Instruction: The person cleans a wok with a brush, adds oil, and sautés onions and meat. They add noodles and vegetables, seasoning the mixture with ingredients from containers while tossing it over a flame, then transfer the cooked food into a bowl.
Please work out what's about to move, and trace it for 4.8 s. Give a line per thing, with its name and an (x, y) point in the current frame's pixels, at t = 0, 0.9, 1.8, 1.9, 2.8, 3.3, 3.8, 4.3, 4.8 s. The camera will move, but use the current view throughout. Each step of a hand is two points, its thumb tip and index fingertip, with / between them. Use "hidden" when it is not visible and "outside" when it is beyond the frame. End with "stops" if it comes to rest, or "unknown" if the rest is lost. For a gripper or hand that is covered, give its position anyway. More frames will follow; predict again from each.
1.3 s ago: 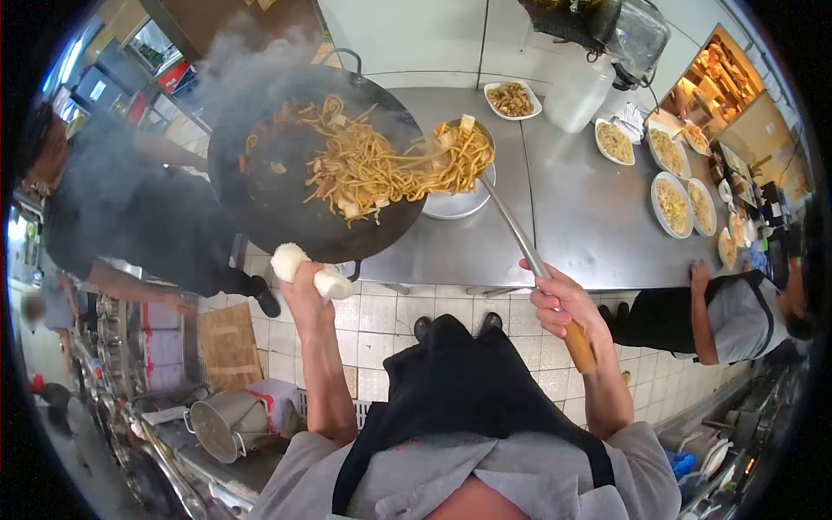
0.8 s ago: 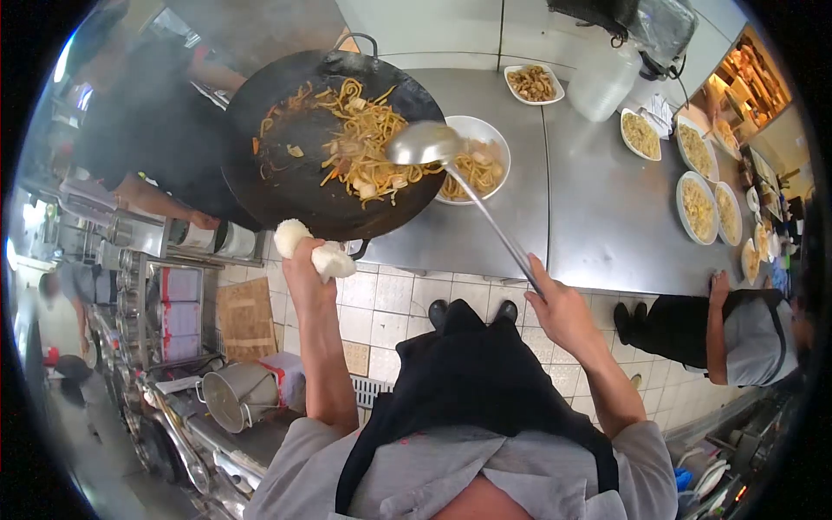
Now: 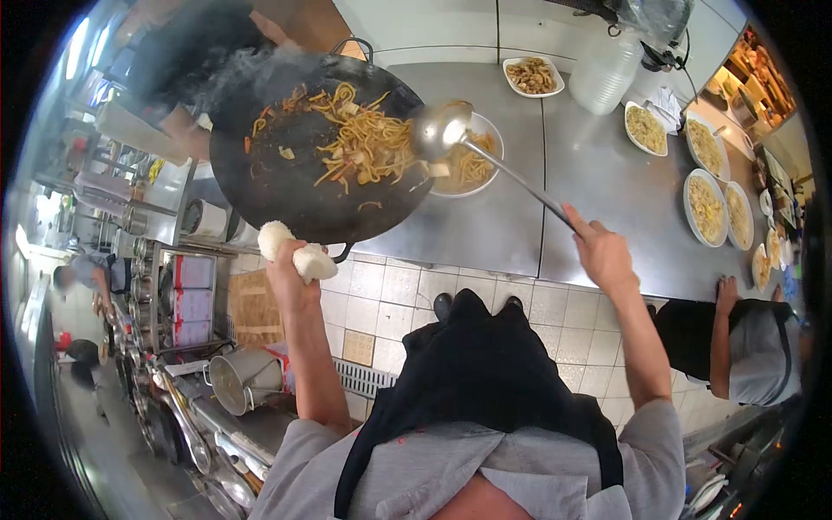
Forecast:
black two-handled wok: (321, 147) (340, 140) (336, 135) (333, 136) (314, 148) (334, 135) (325, 139) (317, 137) (311, 164)
long metal ladle with wooden grip: (507, 170) (426, 127) (492, 186) (497, 187) (505, 176) (368, 170) (428, 152) (450, 184) (527, 195)
white folded cloth: (296, 251) (295, 253) (286, 241) (288, 240) (278, 249) (298, 240) (279, 246) (275, 237) (272, 267)
stir-fried noodles: (369, 140) (394, 142) (452, 164) (458, 166) stops
left hand: (299, 242)/(291, 237) (297, 242)/(293, 237) (289, 230)/(284, 224) (291, 230)/(284, 227) (281, 239)/(273, 234) (301, 232)/(293, 225) (282, 237)/(279, 229) (276, 227)/(274, 221) (272, 259)/(271, 253)
right hand: (581, 237)/(567, 205) (472, 189)/(467, 152) (546, 247)/(537, 217) (557, 248)/(548, 219) (567, 234)/(555, 203) (430, 235)/(424, 199) (492, 223)/(484, 190) (512, 247)/(502, 221) (578, 270)/(576, 241)

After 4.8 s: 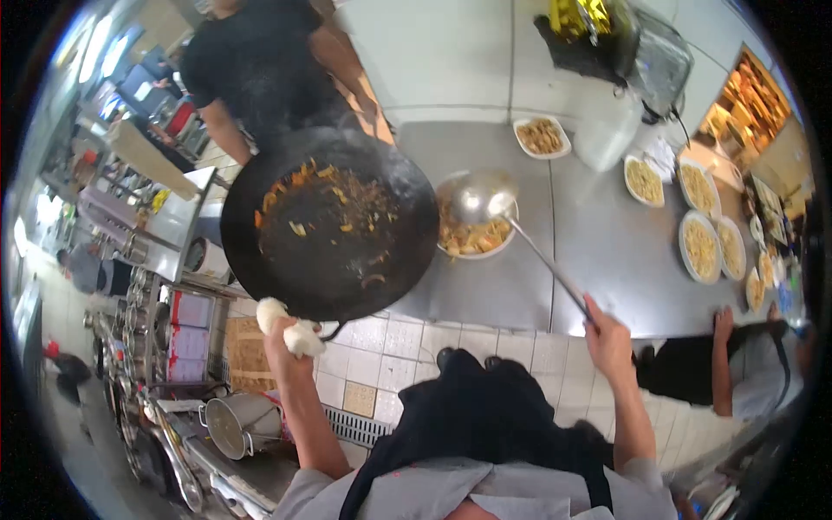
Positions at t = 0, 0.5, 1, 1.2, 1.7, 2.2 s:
black two-handled wok: (329, 224) (320, 346) (278, 516) outside outside outside
long metal ladle with wooden grip: (539, 255) (412, 330) (401, 352) (388, 372) (320, 422) (253, 439)
white folded cloth: (289, 326) (330, 462) outside outside outside outside
left hand: (289, 320)/(287, 312) (320, 453)/(315, 452) outside outside outside outside
right hand: (588, 324)/(587, 297) (484, 377)/(499, 376) (454, 396)/(479, 395) (430, 413)/(451, 414) (353, 453)/(373, 454) (290, 450)/(294, 444)

